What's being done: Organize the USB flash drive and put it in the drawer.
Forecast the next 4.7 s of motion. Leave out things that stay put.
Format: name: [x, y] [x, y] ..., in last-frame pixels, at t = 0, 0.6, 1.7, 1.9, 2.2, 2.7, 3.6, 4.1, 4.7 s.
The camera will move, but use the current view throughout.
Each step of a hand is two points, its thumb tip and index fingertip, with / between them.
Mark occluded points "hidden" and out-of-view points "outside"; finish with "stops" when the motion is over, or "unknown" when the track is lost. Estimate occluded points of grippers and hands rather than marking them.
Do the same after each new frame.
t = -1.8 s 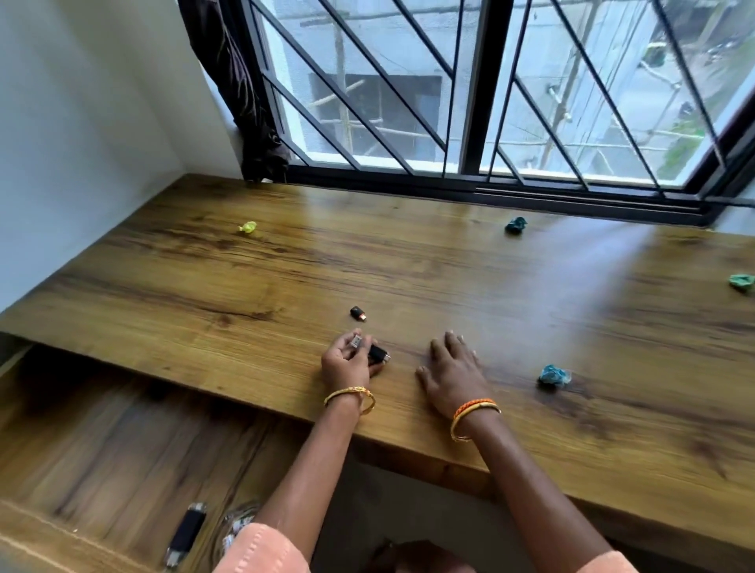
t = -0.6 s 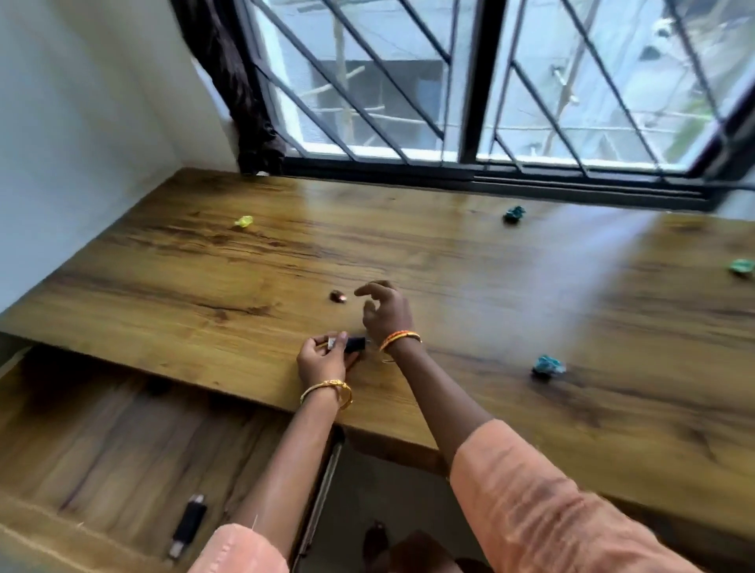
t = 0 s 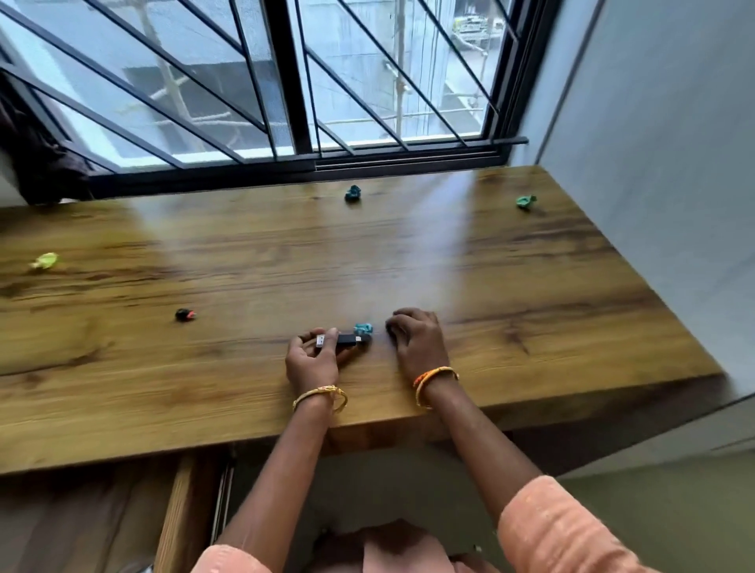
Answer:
slim black USB flash drive: [342, 340] [345, 325] [369, 335] [370, 337] [369, 336] [367, 335] [366, 334] [212, 397] outside
left hand: [335, 329]/[323, 332] [337, 321]/[330, 314] [364, 332]/[358, 325] [364, 334]/[360, 326] [365, 332]/[360, 325] [361, 330]/[356, 326] [363, 330]/[356, 325] [148, 406]/[157, 414] outside
right hand: [396, 330]/[388, 327] [399, 330]/[400, 317] [388, 346]/[393, 335] [390, 346]/[392, 334] [389, 345]/[390, 333] [385, 345]/[390, 334] [387, 339]/[383, 327] [232, 393]/[233, 368] outside

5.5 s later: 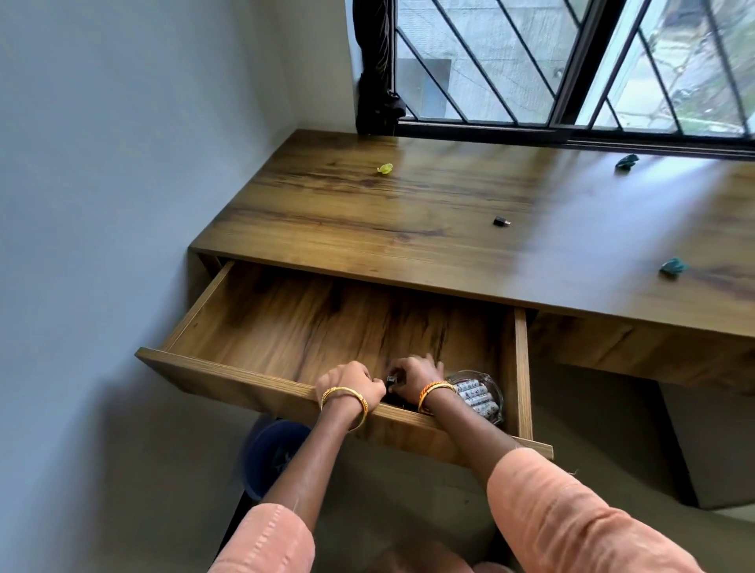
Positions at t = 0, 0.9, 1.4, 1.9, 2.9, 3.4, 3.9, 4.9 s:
tiny black and red USB drive: [501, 222] [501, 222] [494, 221] [382, 308] hidden hidden hidden hidden
wooden desk drawer: [348, 343] [348, 343] [348, 343] [348, 343] [348, 343] [348, 343] [365, 358] [392, 319]
left hand: [377, 373]/[368, 379] [407, 239]/[399, 237] [409, 232]/[398, 234] [373, 277]/[373, 274] [308, 360]/[309, 357] [308, 359]/[310, 359] [315, 354]/[312, 348] [350, 287]/[363, 278]
right hand: [392, 383]/[390, 369] [488, 227]/[492, 209] [492, 220]/[495, 214] [380, 310]/[375, 304] [365, 385]/[361, 380] [362, 383]/[363, 381] [345, 348]/[353, 360] [363, 284]/[378, 271]

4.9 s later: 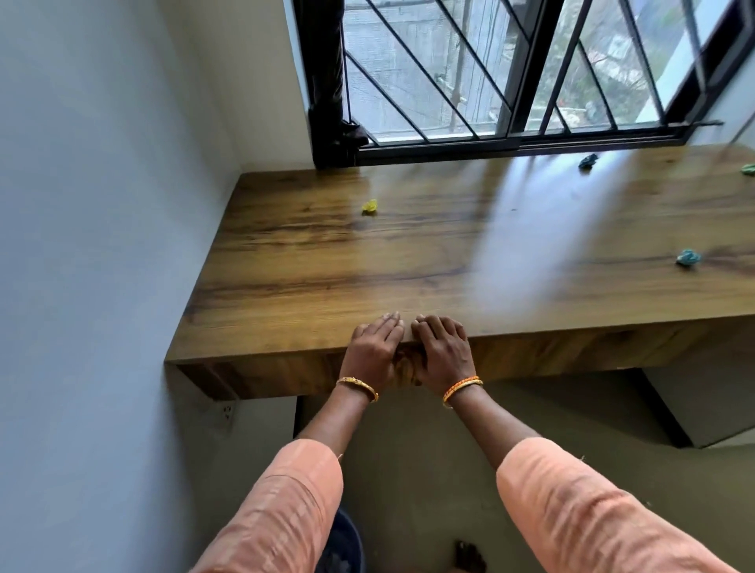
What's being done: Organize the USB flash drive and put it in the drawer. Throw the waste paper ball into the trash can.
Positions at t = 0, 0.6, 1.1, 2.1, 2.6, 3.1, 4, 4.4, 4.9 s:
wooden desk drawer: [407, 364] [408, 358] [398, 384] [398, 384] hidden hidden hidden hidden hidden
light blue paper ball: [688, 258] [688, 258] [688, 258] [696, 249] [719, 212] [704, 205] [639, 211] [604, 226] [570, 230]
green paper ball: [748, 169] [748, 169] [748, 169] [748, 169] [748, 169] outside [637, 200] [602, 217] [566, 219]
dark teal paper ball: [587, 162] [587, 162] [587, 162] [587, 162] [587, 162] [587, 162] [587, 162] [583, 170] [566, 214]
left hand: [397, 359]/[401, 341] [393, 339]/[402, 326] [492, 312]/[475, 313] [683, 239]/[692, 249] [718, 207]/[730, 212] [707, 195]/[714, 196] [628, 190]/[639, 193] [599, 207]/[605, 203] [559, 200]/[568, 201]
right hand: [410, 351]/[417, 329] [414, 350]/[417, 335] [507, 318]/[499, 319] [707, 254]/[695, 241] outside [750, 168]/[743, 165] [620, 167]/[610, 157] [595, 173]/[581, 172] [570, 204]/[561, 209]

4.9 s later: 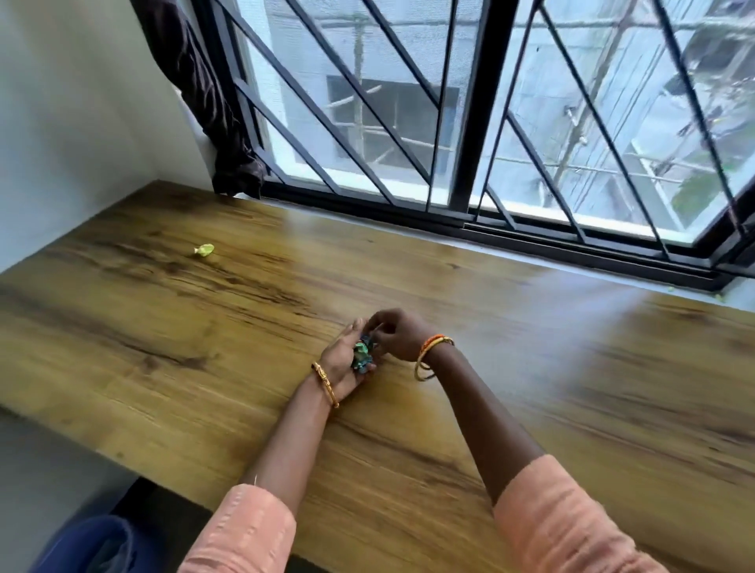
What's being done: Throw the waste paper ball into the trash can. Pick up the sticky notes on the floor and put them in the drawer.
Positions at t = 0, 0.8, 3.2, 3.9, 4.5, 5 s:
light blue paper ball: [360, 365] [127, 323] hidden hidden hidden hidden
green paper ball: [360, 350] [146, 319] hidden hidden hidden hidden
left hand: [362, 322]/[379, 326] [160, 299]/[144, 307] outside outside outside outside
right hand: [372, 332]/[366, 334] [213, 271]/[207, 239] [90, 560]/[86, 570] outside outside outside

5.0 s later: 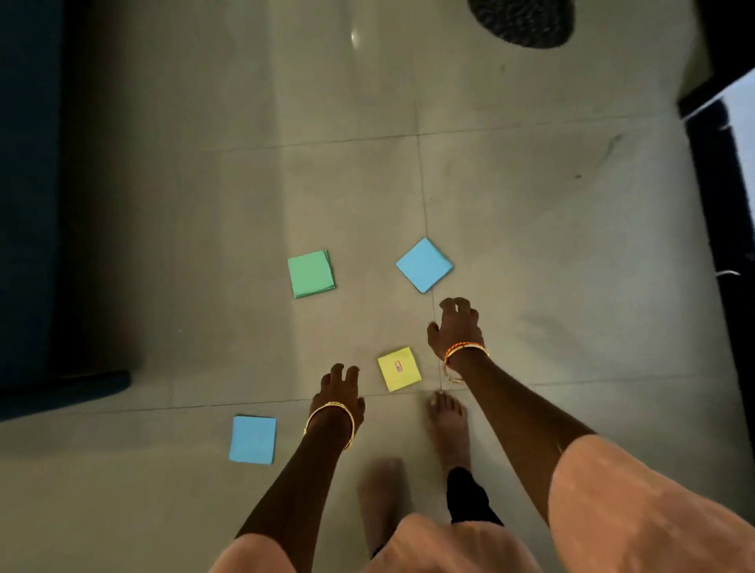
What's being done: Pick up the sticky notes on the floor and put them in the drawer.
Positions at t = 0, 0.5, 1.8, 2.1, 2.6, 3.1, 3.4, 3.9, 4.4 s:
yellow sticky note pad: [399, 369] [400, 369] [400, 376] [386, 362] outside hidden hidden hidden hidden
blue sticky note pad: [423, 265] [421, 264] [437, 287] [471, 319] outside hidden hidden hidden hidden
left hand: [361, 395]/[354, 364] [397, 376]/[376, 348] [409, 385]/[391, 376] [394, 365]/[380, 353] outside unknown
right hand: [433, 323]/[444, 303] [416, 275]/[449, 255] [435, 298]/[444, 293] [466, 336]/[474, 324] outside unknown

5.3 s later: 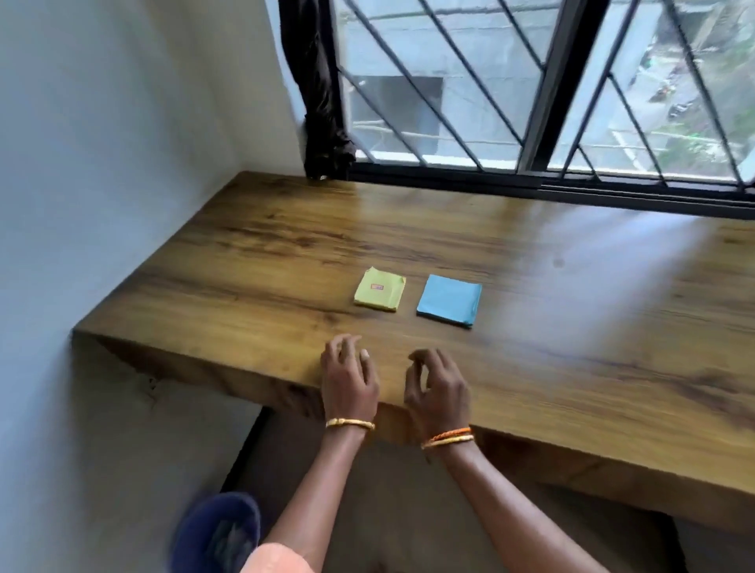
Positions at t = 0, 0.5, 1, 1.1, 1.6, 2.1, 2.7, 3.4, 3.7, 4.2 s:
green sticky note pad: outside outside outside outside outside outside outside outside outside [333, 359]
blue sticky note pad: outside outside outside outside outside outside outside outside outside [240, 391]
left hand: [361, 351]/[359, 340] outside outside outside outside outside outside outside outside [213, 412]/[203, 398]
right hand: [414, 363]/[410, 359] outside outside outside outside outside outside outside outside [360, 377]/[363, 359]

